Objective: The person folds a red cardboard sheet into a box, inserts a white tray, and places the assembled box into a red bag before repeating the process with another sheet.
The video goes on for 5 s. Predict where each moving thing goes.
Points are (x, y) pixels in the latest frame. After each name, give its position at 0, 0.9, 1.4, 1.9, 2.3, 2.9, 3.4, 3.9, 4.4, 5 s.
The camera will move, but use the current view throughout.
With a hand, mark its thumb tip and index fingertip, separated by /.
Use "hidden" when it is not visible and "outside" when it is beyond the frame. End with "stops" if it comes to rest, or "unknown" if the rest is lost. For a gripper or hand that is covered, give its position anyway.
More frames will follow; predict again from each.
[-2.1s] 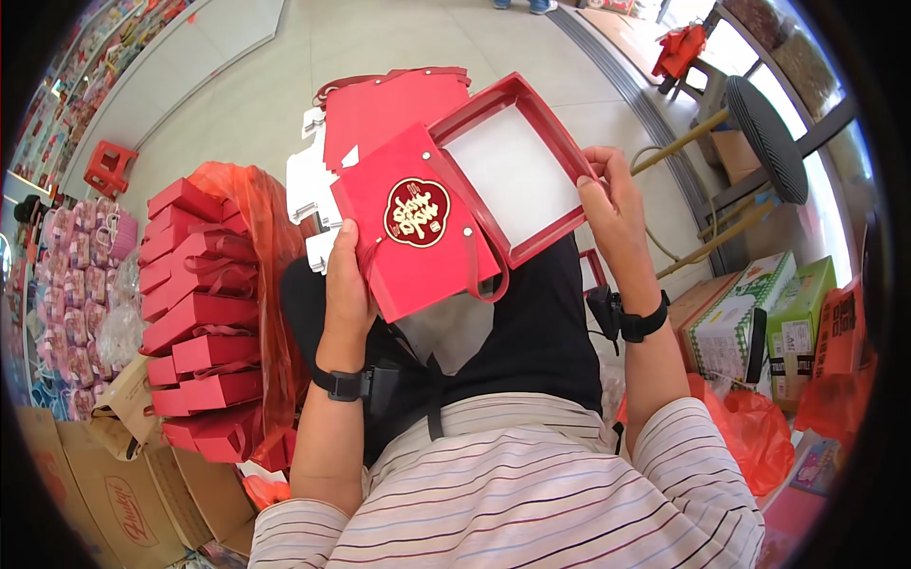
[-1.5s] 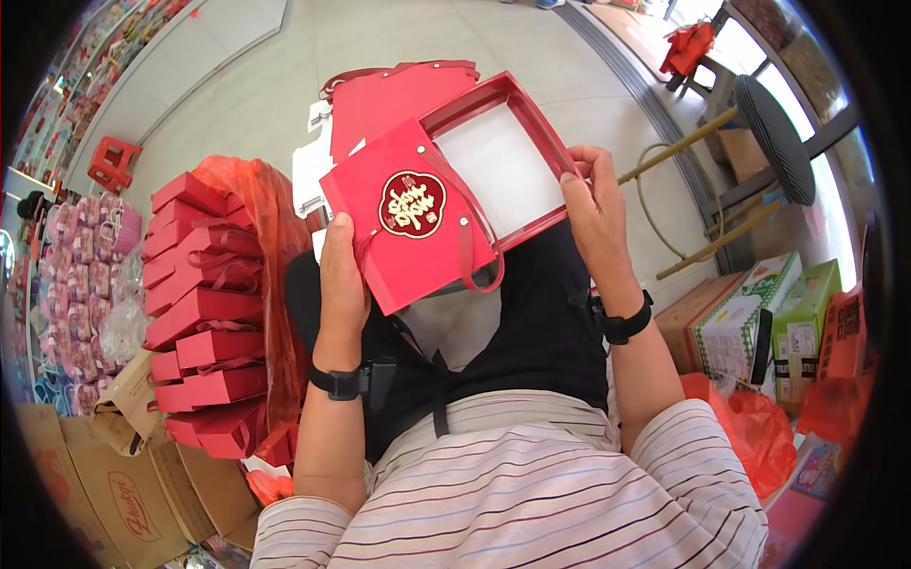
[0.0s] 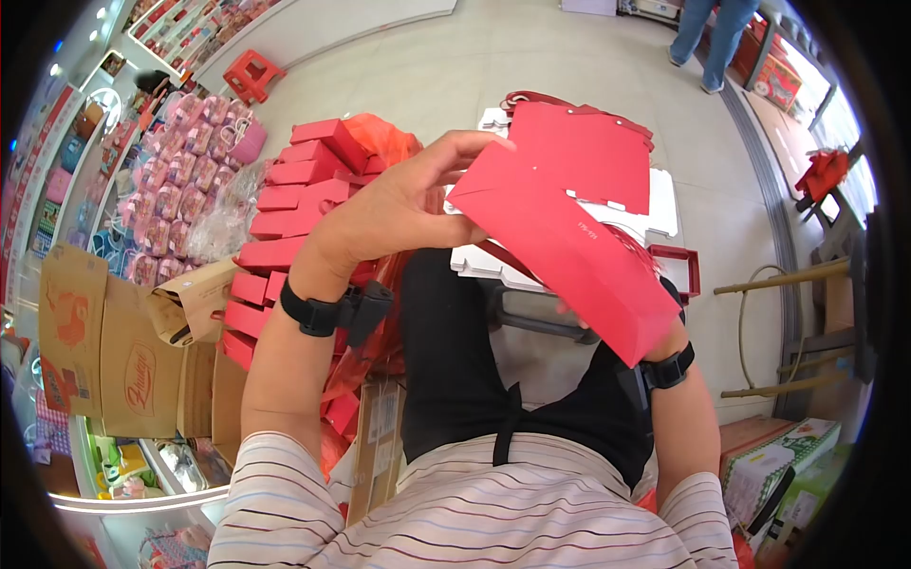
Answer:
red gift box sleeve with handles and gold emblem: (562, 249) (556, 226) (381, 104) (333, 145) (318, 137) (321, 129) stops
red gift box sleeve with handles and gold emblem: (581, 154) (581, 154) (581, 154) (581, 154) (581, 154) (581, 154) (581, 154) (596, 153) (709, 152) (559, 172)
left hand: (482, 233)/(511, 153) (504, 243)/(579, 166) (343, 131)/(343, 83) (309, 167)/(312, 130) (320, 160)/(326, 141) (357, 156)/(353, 129) (521, 159)/(509, 153) (496, 160)/(501, 164) (556, 180)/(560, 189) (525, 167)/(528, 149)
right hand: (603, 270)/(579, 247) (606, 199)/(570, 192) (598, 216)/(596, 193) (598, 234)/(598, 215) (598, 232)/(596, 214) (620, 225)/(614, 211) (657, 197)/(644, 196) (674, 199)/(666, 203) (748, 208)/(746, 209) (625, 279)/(614, 277)

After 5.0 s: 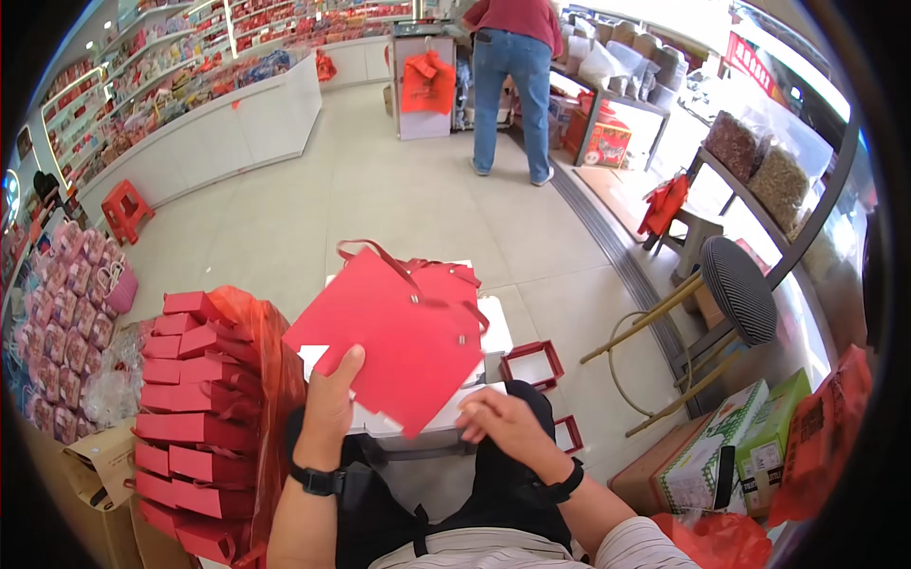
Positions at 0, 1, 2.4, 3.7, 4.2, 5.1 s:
red gift box sleeve with handles and gold emblem: (391, 339) (414, 415) (418, 432) (424, 372) (417, 382) (419, 391)
left hand: (360, 347)/(362, 328) (397, 406)/(396, 392) (399, 434)/(388, 413) (369, 357)/(340, 308) (361, 368)/(350, 327) (355, 380)/(350, 340)
right hand: (469, 407)/(461, 407) (469, 387)/(467, 376) (450, 394)/(460, 361) (490, 337)/(471, 314) (471, 358)/(457, 337) (482, 353)/(454, 339)

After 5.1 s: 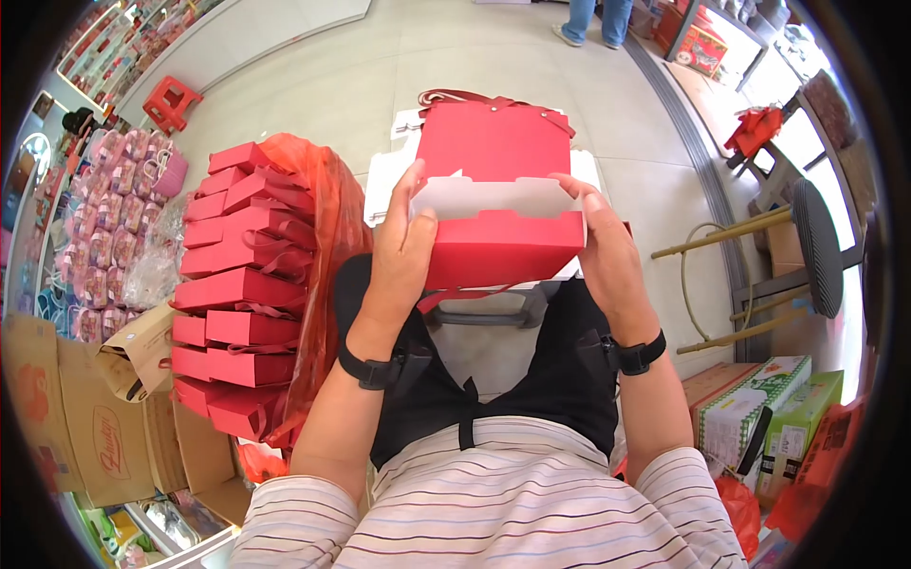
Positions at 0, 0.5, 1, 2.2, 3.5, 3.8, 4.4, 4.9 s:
red gift box sleeve with handles and gold emblem: (498, 239) (494, 245) (495, 239) (504, 234) (489, 197) (493, 197) (494, 202) (510, 216)
red-rimmed white tray: (626, 243) (626, 243) (626, 243) (626, 243) (626, 243) (612, 243) (657, 213) (670, 188)
left hand: (427, 213)/(425, 165) (433, 220)/(446, 180) (416, 193)/(446, 187) (389, 192)/(406, 170) (449, 182)/(467, 176) (458, 182)/(474, 174) (447, 181)/(470, 179) (457, 191)/(486, 191)
right hand: (589, 197)/(554, 176) (551, 219)/(537, 193) (564, 192)/(545, 187) (546, 269)/(565, 202) (645, 261)/(646, 252) (614, 273)/(614, 258) (657, 244)/(654, 244) (680, 211)/(683, 211)

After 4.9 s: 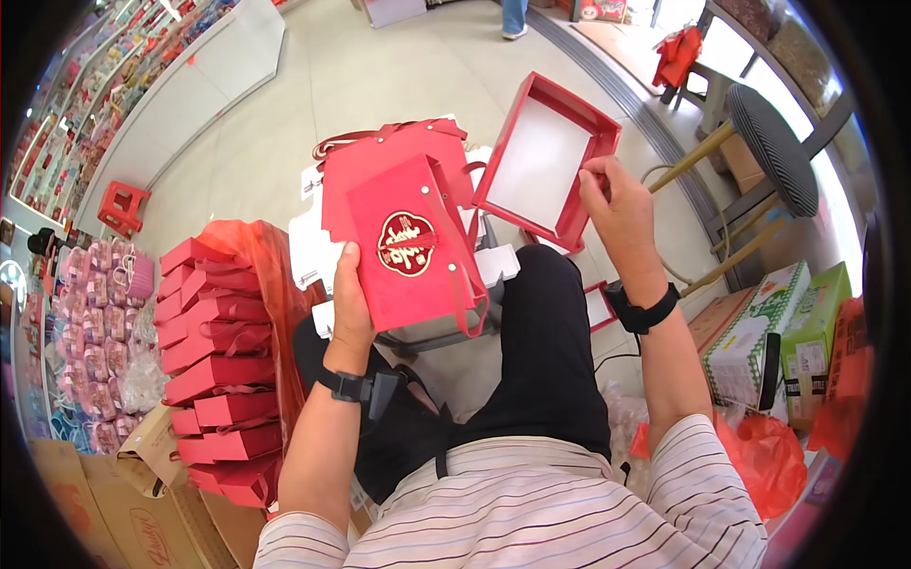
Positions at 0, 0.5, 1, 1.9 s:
red gift box sleeve with handles and gold emblem: (410, 245) (406, 276) (405, 303) (415, 305)
red-rimmed white tray: (547, 161) (484, 250) (498, 306) (499, 308)
left hand: (349, 241)/(381, 228) (342, 277)/(361, 252) (346, 295)/(366, 270) (354, 288)/(370, 263)
right hand: (587, 175)/(590, 173) (537, 239)/(536, 220) (539, 238)/(527, 221) (530, 243)/(522, 234)

